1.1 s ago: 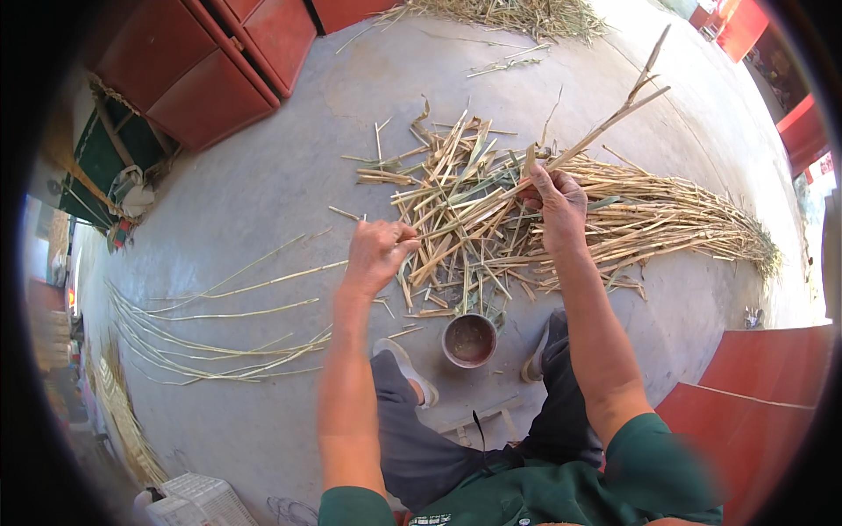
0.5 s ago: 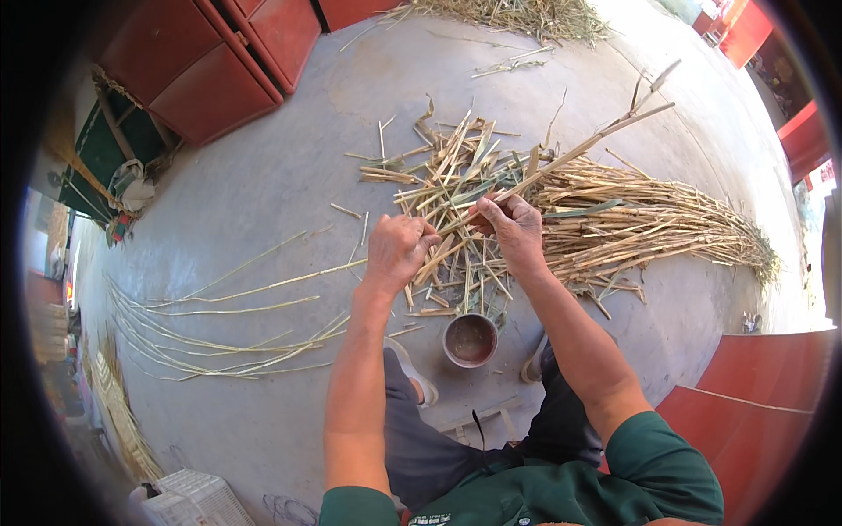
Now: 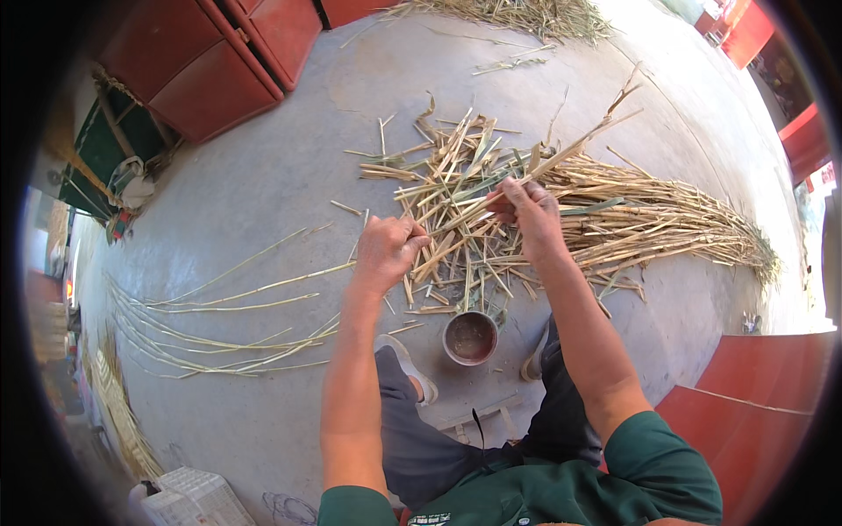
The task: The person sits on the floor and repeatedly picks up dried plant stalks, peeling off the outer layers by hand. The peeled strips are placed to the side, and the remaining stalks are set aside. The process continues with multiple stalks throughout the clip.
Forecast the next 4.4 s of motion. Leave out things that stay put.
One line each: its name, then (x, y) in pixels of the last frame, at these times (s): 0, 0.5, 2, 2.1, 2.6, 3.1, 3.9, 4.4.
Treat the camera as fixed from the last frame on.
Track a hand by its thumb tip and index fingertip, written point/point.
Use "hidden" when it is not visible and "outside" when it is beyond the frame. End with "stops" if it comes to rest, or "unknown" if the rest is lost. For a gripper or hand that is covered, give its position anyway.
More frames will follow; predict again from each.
left hand: (427, 241)/(419, 238) (454, 232)/(446, 224) (445, 241)/(442, 240) (434, 232)/(430, 232) (383, 214)/(368, 206) (439, 239)/(432, 235) (423, 248)/(415, 241) (428, 219)/(418, 214)
right hand: (507, 182)/(497, 193) (497, 189)/(489, 199) (501, 204)/(487, 200) (500, 205)/(488, 199) (507, 187)/(496, 187) (507, 183)/(499, 182) (514, 179)/(510, 188) (499, 187)/(499, 201)

